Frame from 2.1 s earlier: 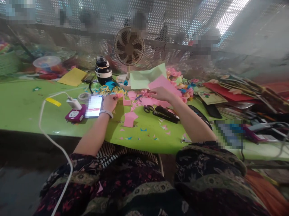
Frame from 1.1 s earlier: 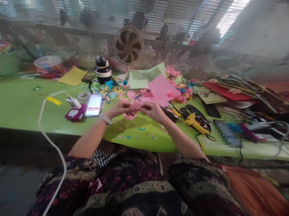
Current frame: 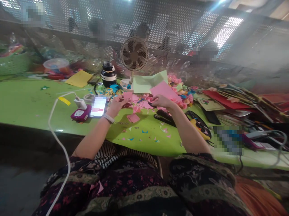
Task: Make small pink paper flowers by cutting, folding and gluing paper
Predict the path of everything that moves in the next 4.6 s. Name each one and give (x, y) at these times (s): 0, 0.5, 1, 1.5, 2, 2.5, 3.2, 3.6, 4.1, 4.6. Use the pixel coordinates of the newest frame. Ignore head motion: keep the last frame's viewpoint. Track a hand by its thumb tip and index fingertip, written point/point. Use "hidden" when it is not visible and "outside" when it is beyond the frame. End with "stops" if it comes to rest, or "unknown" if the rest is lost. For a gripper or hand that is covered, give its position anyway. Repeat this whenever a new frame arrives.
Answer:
small pink paper piece: (128, 97) (132, 100) (133, 100) (133, 100) (131, 97) (130, 98) (131, 99) stops
black-handled scissors: (151, 104) (140, 111) (141, 111) (139, 113) (144, 110) (141, 113) stops
left hand: (132, 99)/(129, 98) (135, 104)/(134, 102) (136, 103)/(135, 101) (137, 103)/(135, 101) (134, 99)/(133, 99) (135, 100)/(133, 100) (136, 101)/(133, 101) (136, 101)/(133, 102) (135, 101)/(133, 102) (134, 99)/(132, 101)
right hand: (151, 107)/(152, 102) (139, 116)/(141, 110) (139, 113)/(143, 110) (137, 114)/(137, 115) (140, 111)/(142, 112) (136, 116)/(140, 117) (137, 114)/(141, 117) stops

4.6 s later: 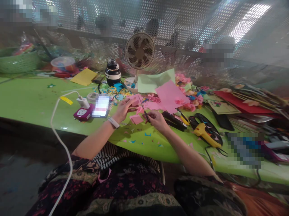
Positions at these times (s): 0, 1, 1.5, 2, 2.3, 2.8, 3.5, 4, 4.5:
small pink paper piece: (135, 100) (136, 101) (135, 103) (134, 106) (134, 107) (131, 106) (130, 106) (140, 106) (132, 105)
black-handled scissors: (145, 113) (145, 113) (146, 114) (145, 115) (145, 115) (151, 109) (164, 106) stops
left hand: (138, 100)/(136, 101) (138, 100)/(135, 103) (136, 99)/(135, 100) (136, 105)/(140, 99) (137, 105)/(141, 99) (134, 103)/(135, 100) (135, 101)/(135, 101) (142, 109)/(141, 104) (136, 107)/(130, 106)
right hand: (141, 115)/(146, 119) (141, 115)/(146, 119) (141, 114)/(146, 119) (141, 115)/(144, 120) (140, 116)/(144, 120) (147, 108)/(148, 113) (164, 108)/(166, 107) (140, 104)/(144, 109) (144, 103)/(148, 108)

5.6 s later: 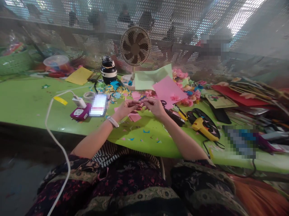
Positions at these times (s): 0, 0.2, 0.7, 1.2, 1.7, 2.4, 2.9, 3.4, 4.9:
dark blue pen-like tool: hidden hidden hidden hidden hidden hidden hidden (142, 91) (147, 109)
left hand: (140, 106)/(140, 104) (138, 105)/(138, 101) (136, 102)/(136, 98) (137, 102)/(135, 96) (141, 109)/(141, 101) (140, 106)/(138, 103) (140, 107)/(139, 105) (137, 104)/(137, 103) (139, 107)/(139, 99)
right hand: (142, 101)/(141, 104) (143, 103)/(142, 106) (141, 103)/(141, 106) (137, 106)/(137, 109) (139, 104)/(142, 108) (143, 100)/(144, 104) (146, 98)/(142, 96) (144, 93)/(143, 91) (148, 110)/(143, 108)

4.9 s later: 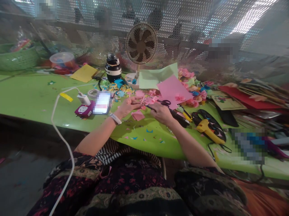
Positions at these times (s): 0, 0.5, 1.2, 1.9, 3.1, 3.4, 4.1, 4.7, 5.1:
left hand: (143, 106)/(143, 98) (143, 105)/(143, 100) (145, 107)/(144, 99) (145, 104)/(141, 105) (144, 103)/(143, 104) (144, 104)/(143, 104) (144, 103)/(142, 104) (144, 104)/(143, 103) (143, 101)/(139, 104)
right hand: (152, 109)/(146, 107) (151, 111)/(146, 108) (146, 108)/(148, 112) (147, 107)/(148, 113) (146, 107)/(146, 109) (146, 108)/(146, 109) (145, 108)/(146, 108) (145, 108)/(145, 105) (143, 108)/(144, 103)

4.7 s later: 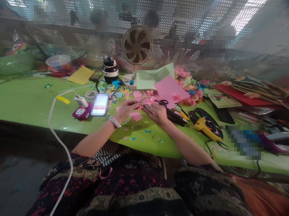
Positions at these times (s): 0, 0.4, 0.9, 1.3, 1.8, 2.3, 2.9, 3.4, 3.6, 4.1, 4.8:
small pink paper piece: (141, 105) (139, 105) (138, 104) (139, 103) (139, 104) (140, 104) (141, 103) (141, 103) (139, 104) (141, 104) (136, 98)
left hand: (141, 104)/(140, 103) (140, 101)/(137, 104) (140, 102)/(136, 104) (141, 103)/(139, 103) (140, 102)/(137, 104) (140, 102)/(138, 103) (140, 103)/(139, 103) (141, 103)/(139, 103) (141, 104)/(138, 105) (141, 104)/(140, 103) (137, 99)/(135, 99)

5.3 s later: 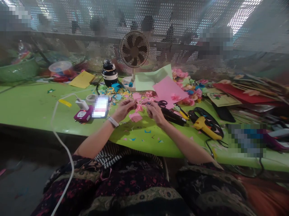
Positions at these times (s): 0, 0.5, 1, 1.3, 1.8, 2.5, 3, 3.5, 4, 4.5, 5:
small pink paper piece: (138, 103) (140, 105) (143, 106) (143, 105) (143, 105) (140, 105) stops
dark blue pen-like tool: (147, 104) (150, 107) (154, 105) (155, 105) (154, 105) (151, 105) (149, 107) stops
left hand: (136, 101)/(135, 104) (138, 102)/(140, 106) (141, 107)/(142, 107) (141, 107)/(142, 107) (141, 107)/(141, 107) (139, 103)/(139, 104) (138, 103)/(138, 103) (139, 105)/(139, 105) (139, 105)/(137, 108) (141, 106)/(139, 106) (140, 105)/(139, 104)
right hand: (146, 103)/(144, 106) (141, 109)/(144, 110) (145, 103)/(148, 105) (146, 103)/(148, 105) (145, 103)/(147, 105) (147, 102)/(150, 109) (144, 105)/(147, 111) (144, 106)/(147, 112) (143, 106)/(145, 113) (143, 107)/(145, 114) (142, 107)/(139, 107)

